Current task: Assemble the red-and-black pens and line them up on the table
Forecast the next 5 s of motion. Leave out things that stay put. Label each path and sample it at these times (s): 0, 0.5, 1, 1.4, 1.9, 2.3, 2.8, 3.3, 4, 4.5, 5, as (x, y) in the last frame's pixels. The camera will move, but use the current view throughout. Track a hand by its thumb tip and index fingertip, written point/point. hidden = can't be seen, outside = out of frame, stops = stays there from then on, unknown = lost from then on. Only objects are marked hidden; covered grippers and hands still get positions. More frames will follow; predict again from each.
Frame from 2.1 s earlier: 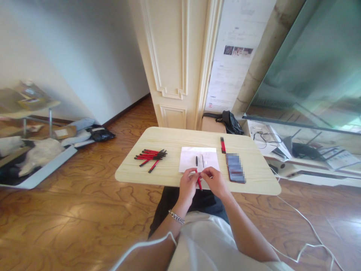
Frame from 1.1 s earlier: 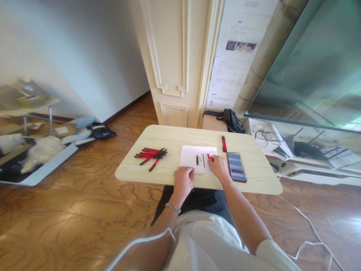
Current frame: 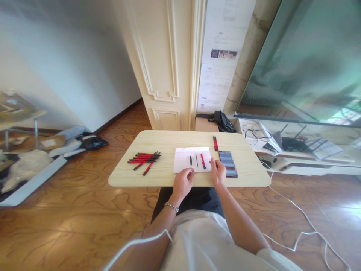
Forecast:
red pen barrel: (202, 160) (204, 163) (202, 161) (197, 161) (189, 164) (190, 165) (191, 166) stops
thin ink refill: (197, 160) (197, 160) (197, 160) (197, 160) (197, 160) (197, 160) (197, 160) (197, 160) (197, 160) (195, 157) (197, 152)
left hand: (194, 173)/(195, 171) (194, 173)/(195, 171) (193, 171)/(193, 169) (195, 166)/(196, 164) (191, 167)/(193, 166) (192, 167)/(194, 165) (193, 169)/(196, 166) (194, 169)/(197, 167) (193, 168)/(195, 165) (193, 169)/(195, 167) (194, 170)/(197, 168)
right hand: (214, 160)/(209, 164) (201, 155)/(205, 158) (201, 152)/(203, 156) (195, 160)/(193, 161) (201, 161)/(199, 160) (200, 160)/(200, 161) (196, 158)/(195, 157) (196, 161)/(194, 160) (198, 157)/(198, 158) (197, 155)/(197, 158) (201, 145)/(201, 144)

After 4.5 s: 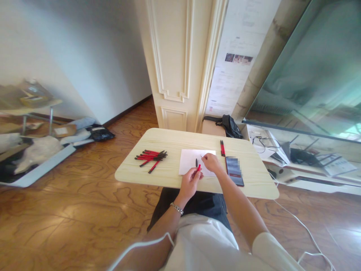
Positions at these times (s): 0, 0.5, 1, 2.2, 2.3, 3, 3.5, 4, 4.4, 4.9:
right hand: (203, 158)/(204, 161) (211, 149)/(210, 147) (203, 161)/(202, 161) (201, 161)/(201, 163) (202, 162)/(202, 163) (208, 152)/(207, 152) stops

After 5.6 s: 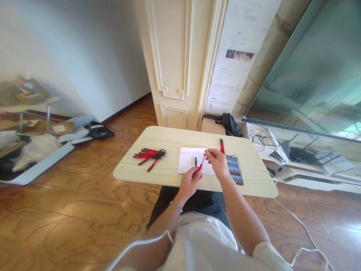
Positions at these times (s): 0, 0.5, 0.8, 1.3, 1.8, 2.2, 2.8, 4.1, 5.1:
red pen barrel: (199, 169) (198, 168) (199, 169) (198, 170) (199, 169) (200, 167) (202, 168) (205, 172) (204, 179)
black pen grip section: (196, 161) (196, 161) (196, 161) (208, 149) (204, 155) (204, 160) (205, 160) (207, 163) (206, 164)
left hand: (201, 172)/(203, 170) (200, 172)/(202, 170) (200, 172)/(202, 170) (200, 172)/(203, 170) (201, 172)/(203, 170) (201, 172)/(203, 170) (201, 173)/(205, 173) (205, 174)/(206, 177) (207, 177)/(208, 179)
right hand: (207, 153)/(206, 153) (203, 162)/(200, 162) (196, 161)/(198, 162) (211, 146)/(210, 145) (206, 151)/(206, 150) (206, 157)/(206, 156) (208, 159)/(206, 158) (211, 160)/(207, 160) (209, 161)/(204, 161)

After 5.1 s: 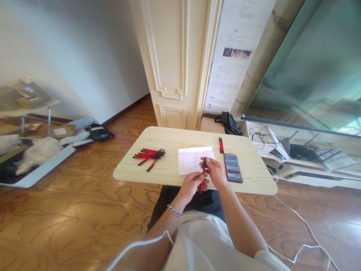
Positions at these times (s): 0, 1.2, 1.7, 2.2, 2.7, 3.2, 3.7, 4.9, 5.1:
red pen barrel: (202, 178) (203, 177) (203, 177) (195, 168) (208, 164) (223, 165) (224, 164) (218, 161) (219, 162)
black pen grip section: (204, 163) (204, 166) (203, 167) (184, 159) (197, 171) (212, 174) (214, 173) (205, 161) (206, 163)
left hand: (206, 176)/(207, 178) (207, 179)/(205, 180) (206, 179)/(205, 182) (198, 168)/(196, 167) (201, 172)/(199, 165) (188, 168)/(189, 166) (189, 169)/(190, 167) (199, 171)/(202, 169) (199, 171)/(201, 169)
right hand: (208, 160)/(203, 160) (205, 163)/(203, 166) (205, 163)/(201, 167) (206, 166)/(203, 167) (218, 158)/(215, 160) (229, 155)/(226, 162) (233, 154)/(228, 159) (209, 159)/(207, 160) (208, 162)/(208, 164)

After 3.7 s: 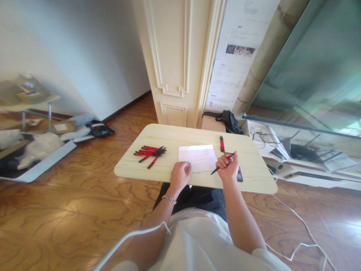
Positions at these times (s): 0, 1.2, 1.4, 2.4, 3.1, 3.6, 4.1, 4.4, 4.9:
red pen barrel: (225, 162) (218, 159) (219, 160) (222, 158) (231, 156) (223, 155) (203, 167) (209, 170) (229, 141)
black pen grip section: (214, 171) (206, 159) (207, 161) (208, 160) (217, 164) (211, 161) (196, 156) (204, 155) (228, 132)
left hand: (190, 166)/(191, 165) (199, 169)/(202, 167) (199, 169)/(202, 167) (199, 169)/(202, 167) (195, 170)/(198, 167) (205, 169)/(206, 166) (202, 161)/(202, 161) (210, 161)/(207, 165) (194, 162)/(192, 161)
right hand: (234, 152)/(229, 158) (210, 157)/(208, 158) (208, 160)/(208, 162) (212, 156)/(210, 161) (240, 149)/(229, 159) (234, 147)/(230, 148) (207, 172)/(207, 171) (208, 173)/(207, 171) (229, 142)/(230, 144)

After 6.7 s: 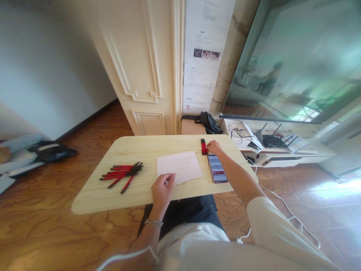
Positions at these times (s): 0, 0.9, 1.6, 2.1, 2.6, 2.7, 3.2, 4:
red-and-black pen: hidden hidden (121, 175) (175, 180) (182, 176) (182, 176) (182, 177) (181, 179)
left hand: (174, 176)/(172, 177) (120, 182)/(123, 179) (123, 179)/(124, 179) (177, 174)/(174, 172) (177, 181)/(178, 180) (177, 182)/(179, 181) (176, 180)/(178, 179) (177, 178)/(177, 176)
right hand: (206, 148)/(206, 148) (193, 170)/(194, 168) (195, 168)/(196, 167) (178, 183)/(177, 181) (182, 178)/(182, 175) (182, 178)/(182, 176) (193, 170)/(192, 172) (178, 165)/(179, 170)

